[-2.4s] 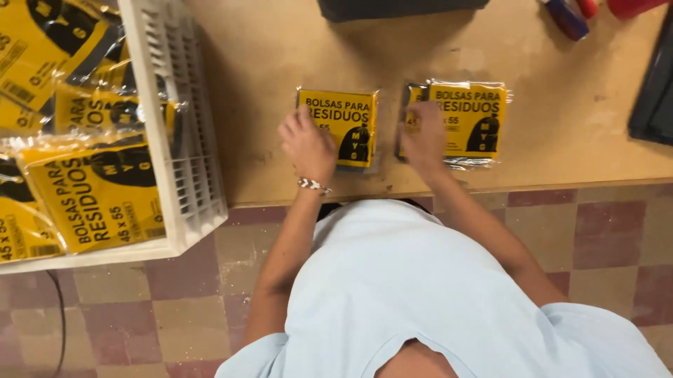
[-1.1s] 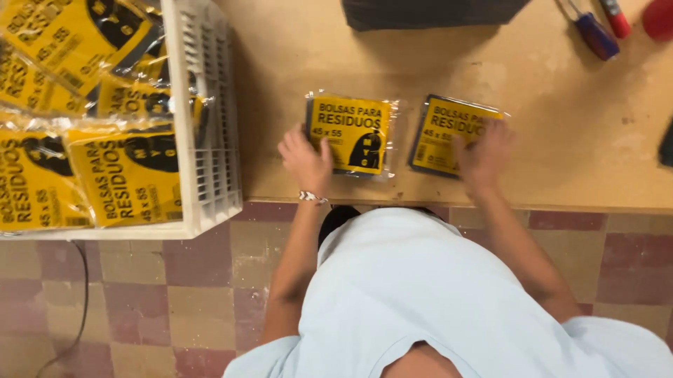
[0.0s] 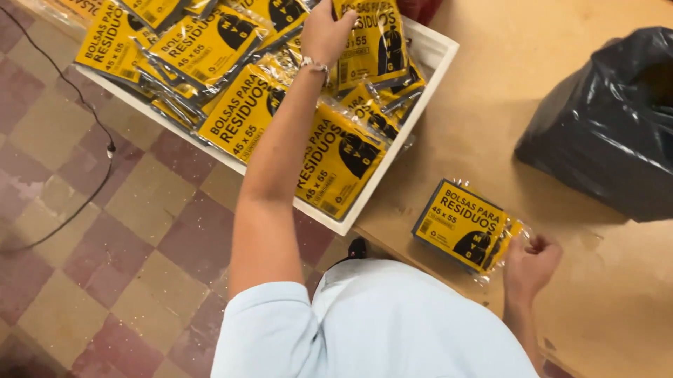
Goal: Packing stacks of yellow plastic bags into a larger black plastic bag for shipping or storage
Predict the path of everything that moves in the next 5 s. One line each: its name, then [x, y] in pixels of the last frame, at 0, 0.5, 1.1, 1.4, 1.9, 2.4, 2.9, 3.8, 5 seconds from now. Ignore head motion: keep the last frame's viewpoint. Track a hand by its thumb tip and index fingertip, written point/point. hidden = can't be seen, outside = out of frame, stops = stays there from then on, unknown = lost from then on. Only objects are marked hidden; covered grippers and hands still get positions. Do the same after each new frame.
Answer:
yellow garbage bag packet bundle: [368, 40] [331, 57] stops
yellow garbage bag packet: [463, 225] [464, 224] [464, 224] [464, 224] [464, 224] [464, 224] hidden hidden [518, 274]
stack of yellow garbage bag packets: [336, 163] [319, 168] [349, 179] [544, 193] [506, 238] [455, 222] [475, 242] [440, 185] [436, 187]
left hand: [353, 13]/[345, 21] [323, 143]/[298, 118] [343, 183]/[347, 174] [415, 249]/[410, 241] [504, 225]/[471, 211] [455, 211]/[428, 198] [465, 247]/[462, 221] [285, 150]/[278, 107] [426, 194]/[399, 179]
right hand: [520, 238]/[538, 238] [333, 161]/[337, 113] [352, 185]/[350, 160] [545, 206]/[577, 191] [503, 250]/[519, 239] [486, 245]/[509, 241] [470, 257]/[485, 244] [469, 170]/[503, 153] [552, 276]/[560, 283]

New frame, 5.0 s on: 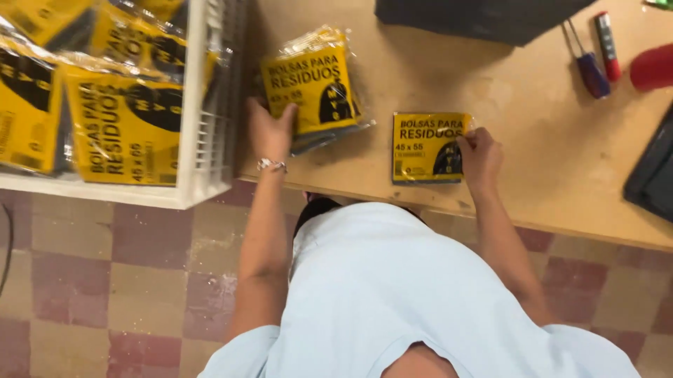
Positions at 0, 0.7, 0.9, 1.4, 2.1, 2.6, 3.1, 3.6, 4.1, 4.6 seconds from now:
yellow garbage bag packet: [431, 148] [455, 142] [463, 144] [456, 136] [447, 138] [447, 138] [447, 137] [451, 139] hidden hidden
yellow garbage bag packet: hidden [311, 96] [311, 96] [311, 96] [308, 99] [321, 117] [346, 149] [357, 153] [456, 146] [457, 136]
left hand: [301, 107]/[267, 101] [417, 142]/[405, 139] [431, 156]/[420, 146] [421, 146]/[407, 142] [289, 116]/[277, 124] [302, 130]/[296, 110] [328, 156]/[319, 144] [335, 158]/[327, 147] [424, 147]/[409, 131] [371, 143]/[355, 128]
right hand: [460, 138]/[469, 141] [474, 132]/[475, 152] [491, 131]/[489, 153] [476, 129]/[487, 137] [338, 120]/[347, 87] [359, 138]/[362, 114] [471, 151]/[482, 150] [482, 148]/[500, 146] [492, 142]/[494, 143] [475, 132]/[485, 117]

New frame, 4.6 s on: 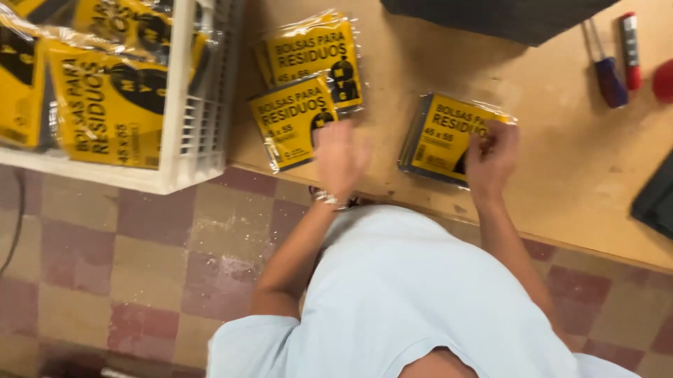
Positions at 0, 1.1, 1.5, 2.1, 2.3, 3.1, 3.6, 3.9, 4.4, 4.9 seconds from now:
stack of yellow garbage bag packets: [311, 63] [311, 63] [311, 63] [312, 69] [309, 70] [308, 66] [308, 66] [308, 66] [309, 70] [320, 83]
yellow garbage bag packet: [296, 121] [366, 84] [475, 131] [460, 132] [460, 132] [460, 132] hidden hidden hidden hidden
yellow garbage bag packet: [313, 59] [313, 59] [313, 59] [306, 67] [296, 66] [319, 71] [477, 131] [467, 138] [460, 138] [460, 138]
left hand: [366, 141]/[350, 124] [344, 100]/[334, 82] [446, 126]/[428, 100] [291, 91]/[255, 88] [294, 90]/[280, 75] [295, 80]/[292, 67] [441, 118]/[427, 103] [433, 124]/[412, 115] [292, 87]/[275, 83] [301, 92]/[292, 71]
right hand: [477, 136]/[488, 122] [391, 89]/[397, 77] [498, 148]/[507, 151] [385, 100]/[395, 76] [336, 87]/[341, 56] [351, 83]/[360, 53] [502, 127]/[512, 133] [492, 140]/[511, 134] [339, 73]/[358, 50] [344, 82]/[353, 87]

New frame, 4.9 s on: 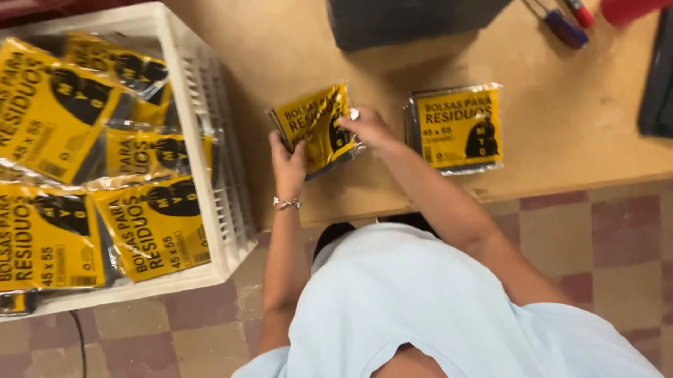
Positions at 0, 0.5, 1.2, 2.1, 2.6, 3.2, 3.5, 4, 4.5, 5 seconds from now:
stack of yellow garbage bag packets: [314, 128] [448, 126] [431, 136] [436, 138] [458, 135] [455, 139] [456, 150] [446, 159] [457, 153] outside
large black plastic bag: [415, 21] [415, 21] [415, 21] [415, 21] [415, 21] [415, 21] [415, 21] [415, 21] [415, 21] outside
left hand: [304, 143]/[290, 129] [441, 131]/[414, 120] [440, 150]/[411, 131] [443, 143]/[448, 114] [518, 127]/[450, 111] [481, 123]/[422, 111] [485, 150]/[437, 120] [457, 167]/[413, 138] [460, 157]/[435, 132] outside
right hand: [337, 120]/[345, 120] [495, 123]/[500, 118] [458, 155]/[458, 127] [456, 156]/[455, 130] [457, 148]/[461, 125] [466, 148]/[466, 128] [482, 157]/[450, 131] [520, 127]/[484, 139] [472, 156]/[452, 142] outside

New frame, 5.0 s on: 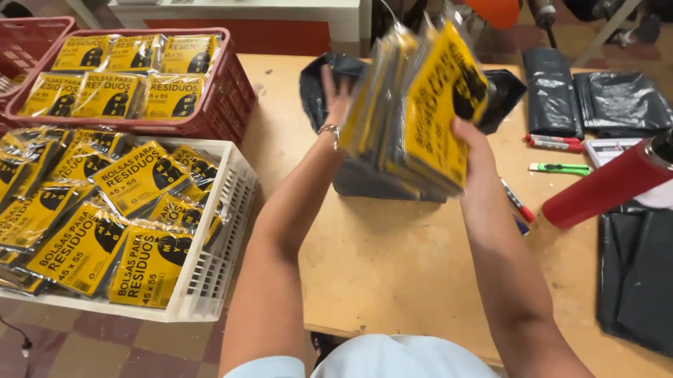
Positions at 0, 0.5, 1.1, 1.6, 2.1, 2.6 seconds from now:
stack of yellow garbage bag packets: [415, 110] [413, 92] [371, 114] [372, 103] [368, 112] hidden
large black plastic bag: [394, 142] [403, 148] [394, 136] [393, 117] [415, 126] [415, 126]
left hand: [363, 119]/[358, 113] [335, 127]/[327, 64] [334, 70]/[324, 92] [303, 24]/[307, 42] [198, 55]/[208, 73] [111, 228]/[95, 240]
right hand: [452, 113]/[431, 111] [420, 92]/[422, 96] [378, 109]/[379, 111] [370, 116]/[394, 108] [379, 99]/[392, 92] [211, 197]/[200, 209]

